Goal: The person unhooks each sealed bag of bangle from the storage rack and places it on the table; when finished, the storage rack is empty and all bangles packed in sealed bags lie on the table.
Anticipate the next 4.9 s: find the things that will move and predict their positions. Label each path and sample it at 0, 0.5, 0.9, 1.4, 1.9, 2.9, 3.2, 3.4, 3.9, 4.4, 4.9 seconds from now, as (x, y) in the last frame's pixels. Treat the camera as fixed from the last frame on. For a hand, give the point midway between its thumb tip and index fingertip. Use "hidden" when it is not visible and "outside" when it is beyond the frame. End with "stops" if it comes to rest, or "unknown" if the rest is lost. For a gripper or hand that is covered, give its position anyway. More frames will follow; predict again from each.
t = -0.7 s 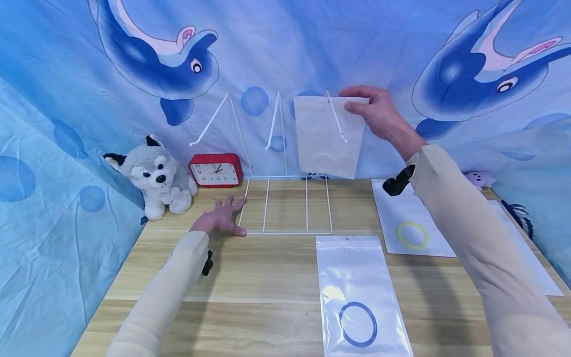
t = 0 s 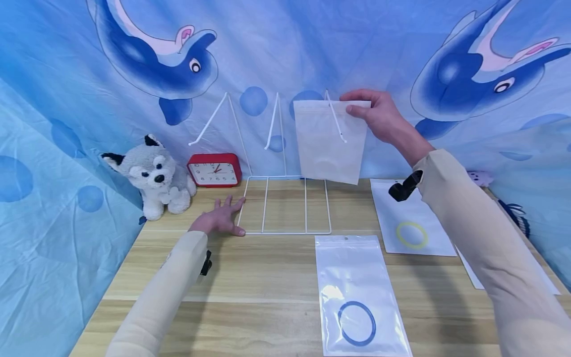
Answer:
sealed white bag with pale bangle: (331, 141) (334, 151) (336, 159) (338, 168) (340, 174) (342, 181) (345, 184) (345, 183) (335, 199) (316, 214) (294, 228)
right hand: (339, 102) (343, 112) (346, 120) (351, 128) (353, 134) (358, 139) (361, 139) (362, 140) (353, 158) (331, 177) (307, 194)

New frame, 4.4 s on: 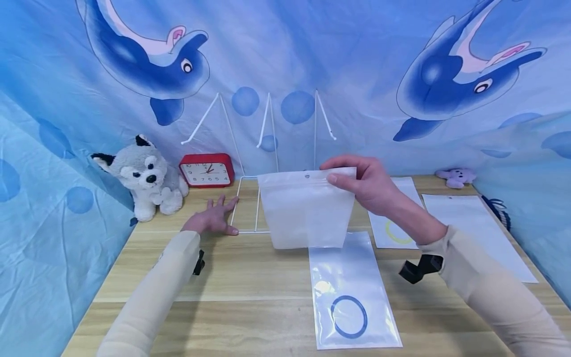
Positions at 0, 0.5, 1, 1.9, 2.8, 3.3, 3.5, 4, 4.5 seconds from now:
sealed white bag with pale bangle: (308, 210) (286, 224) (265, 252) (269, 268) (271, 288) stops
right hand: (321, 174) (299, 190) (280, 221) (277, 216) (277, 233) (276, 236) stops

